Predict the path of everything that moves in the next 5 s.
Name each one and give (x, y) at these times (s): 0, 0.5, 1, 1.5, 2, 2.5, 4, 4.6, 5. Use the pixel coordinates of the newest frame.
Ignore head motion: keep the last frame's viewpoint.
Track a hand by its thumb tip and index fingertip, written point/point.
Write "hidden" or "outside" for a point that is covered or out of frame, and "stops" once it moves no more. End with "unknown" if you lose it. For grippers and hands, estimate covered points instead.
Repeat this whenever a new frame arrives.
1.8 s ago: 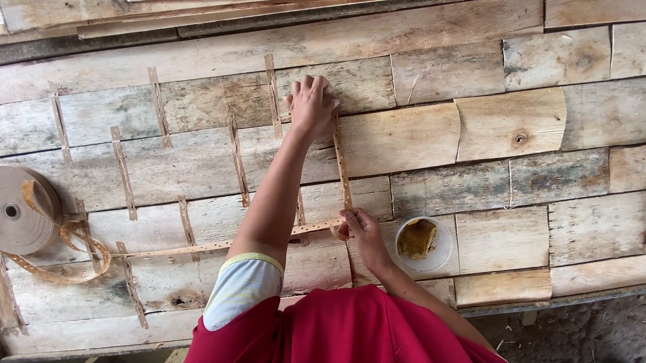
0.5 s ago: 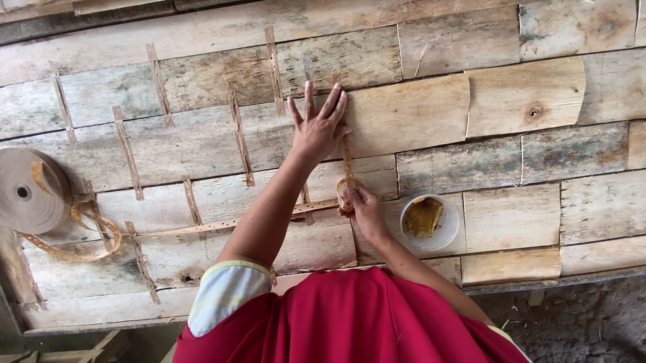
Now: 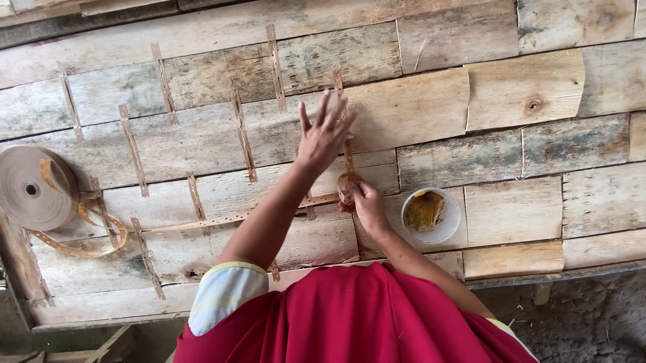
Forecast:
perforated brown paper tape strip: (348, 186) (348, 183) (347, 181) (346, 181) (363, 145) (357, 140) (360, 171) (365, 168) (378, 178)
left hand: (346, 133)/(358, 108) (354, 144)/(355, 116) (355, 161)/(355, 116) (353, 164)/(357, 115) (338, 149)/(358, 115) (349, 154)/(354, 113) (350, 167)/(344, 104) (338, 146)/(332, 85) (368, 146)/(378, 130)
right hand: (349, 183)/(344, 189) (350, 180)/(344, 188) (349, 177)/(345, 184) (347, 178)/(348, 188) (393, 93)/(415, 86) (333, 86)/(368, 51) (354, 141)/(363, 102) (354, 153)/(374, 137) (389, 208)/(393, 196)

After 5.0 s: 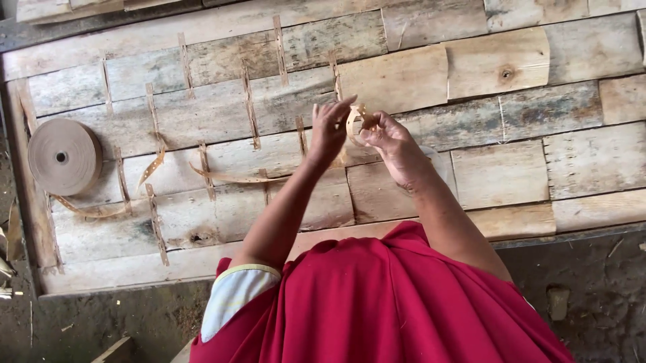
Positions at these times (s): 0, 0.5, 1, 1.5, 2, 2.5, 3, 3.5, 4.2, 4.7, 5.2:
perforated brown paper tape strip: (354, 126) (371, 153) (392, 207) (376, 189) (346, 186) (316, 206) (357, 199) (369, 223) (337, 187) (337, 201) (336, 195)
left hand: (350, 111)/(356, 95) (329, 171)/(328, 148) (441, 178)/(443, 140) (371, 196)/(372, 204) (380, 179)/(380, 184) (370, 166)/(373, 177) (371, 195)/(379, 191) (377, 225)/(363, 198) (325, 154)/(325, 149) (330, 142)/(331, 139) (325, 138)/(325, 137)
right hand: (358, 134)/(362, 126) (448, 133)/(450, 132) (484, 155)/(478, 136) (491, 146)/(485, 129) (411, 170)/(399, 153) (389, 190)/(388, 166) (401, 185)/(401, 172) (394, 145)/(382, 149) (344, 198)/(341, 205) (344, 209)/(339, 215) (338, 211)/(334, 213)

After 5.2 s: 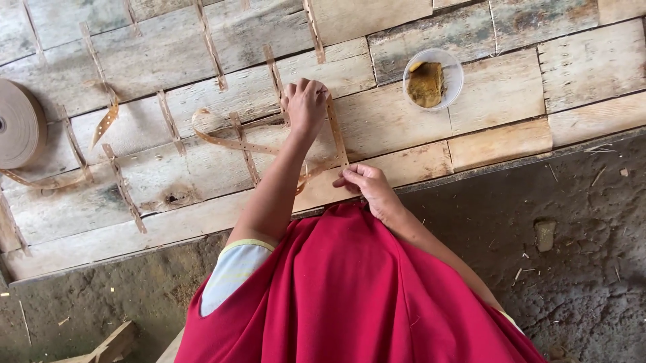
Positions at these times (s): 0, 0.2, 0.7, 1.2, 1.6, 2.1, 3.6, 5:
perforated brown paper tape strip: (339, 156) (339, 159) (318, 179) (314, 184) (318, 186) (319, 183) (324, 195) (321, 198)
left hand: (323, 95)/(322, 93) (323, 96)/(322, 93) (319, 95)/(319, 81) (335, 120)/(334, 101) (339, 123)/(335, 100) (341, 136)/(337, 98) (343, 135)/(343, 111) (357, 167)/(348, 126)
right hand: (343, 172)/(340, 175) (342, 169)/(341, 173) (341, 171)/(342, 175) (344, 170)/(344, 174) (346, 170)/(347, 170) (348, 171)/(354, 169) (350, 168)/(359, 164) (353, 173)/(362, 166)

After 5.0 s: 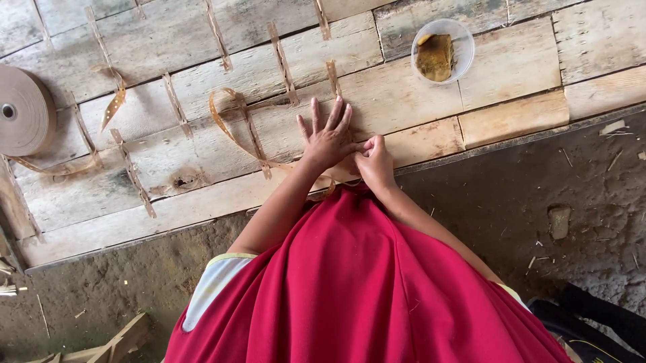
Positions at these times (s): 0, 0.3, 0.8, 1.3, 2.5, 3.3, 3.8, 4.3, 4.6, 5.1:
perforated brown paper tape strip: (325, 182) (328, 180) (339, 177) (350, 170) (353, 173) (358, 177) (368, 179) (403, 113) (386, 103) (395, 98)
left hand: (362, 150)/(352, 107) (359, 153)/(352, 107) (357, 160)/(345, 110) (363, 167)/(343, 115) (360, 162)/(340, 103) (339, 124)/(343, 85) (379, 108)/(380, 74) (397, 120)/(400, 127) (376, 109)/(377, 127) (391, 104)/(393, 117)
right hand: (358, 155)/(367, 148) (362, 156)/(366, 148) (354, 106)/(373, 88) (326, 87)/(349, 63) (340, 113)/(365, 94) (357, 155)/(371, 134) (410, 130)/(403, 116) (486, 45)/(507, 24) (502, 44)/(499, 12) (408, 131)/(394, 92)

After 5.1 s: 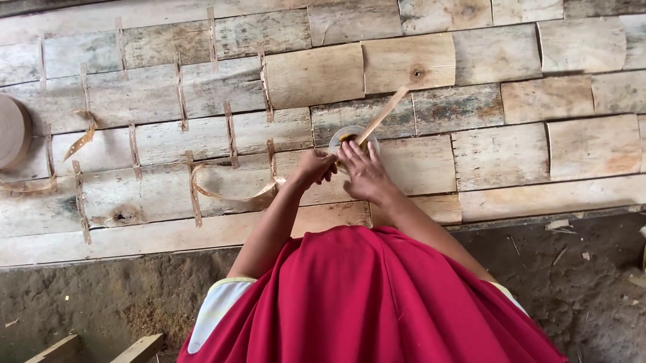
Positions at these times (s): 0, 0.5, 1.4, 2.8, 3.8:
perforated brown paper tape strip: (338, 156) (293, 123) (332, 111) (318, 89) (303, 84)
left hand: (333, 160)/(335, 171) (283, 110)/(301, 133) (318, 27)/(311, 24) (314, 8)/(311, 3) (310, 5)/outside
right hand: (347, 183)/(339, 151) (342, 181)/(344, 155) (324, 55)/(318, 72) (319, 46)/(317, 54) (316, 57)/(314, 62)

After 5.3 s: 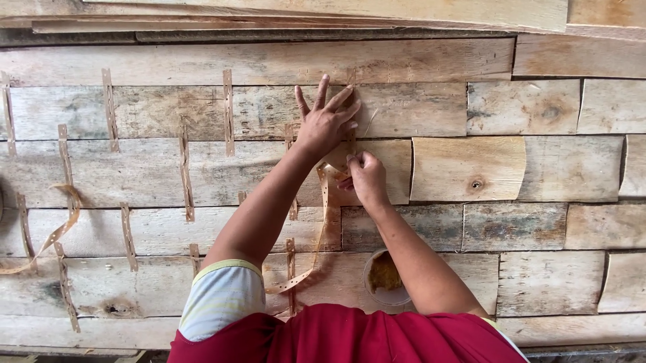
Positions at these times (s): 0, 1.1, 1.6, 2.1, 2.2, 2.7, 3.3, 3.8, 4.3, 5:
perforated brown paper tape strip: (327, 176) (341, 182) (356, 181) (360, 188) (362, 190) (360, 221) (404, 285) (372, 286) (363, 290) (369, 292)
left hand: (357, 124)/(360, 103) (357, 152)/(351, 91) (349, 142)/(348, 87) (363, 146)/(348, 88) (354, 155)/(351, 89) (351, 162)/(370, 89) (381, 295)/(377, 290) (362, 294)/(361, 298) (362, 294)/(362, 298) (364, 289)/(365, 292)
right hand: (350, 158)/(346, 166) (390, 92)/(403, 100) (355, 76)/(389, 63) (359, 100)/(396, 70) (357, 111)/(393, 86) (376, 147)/(400, 135) (466, 276)/(462, 266) (468, 273)/(475, 268) (370, 326)/(382, 275) (391, 296)/(384, 291)

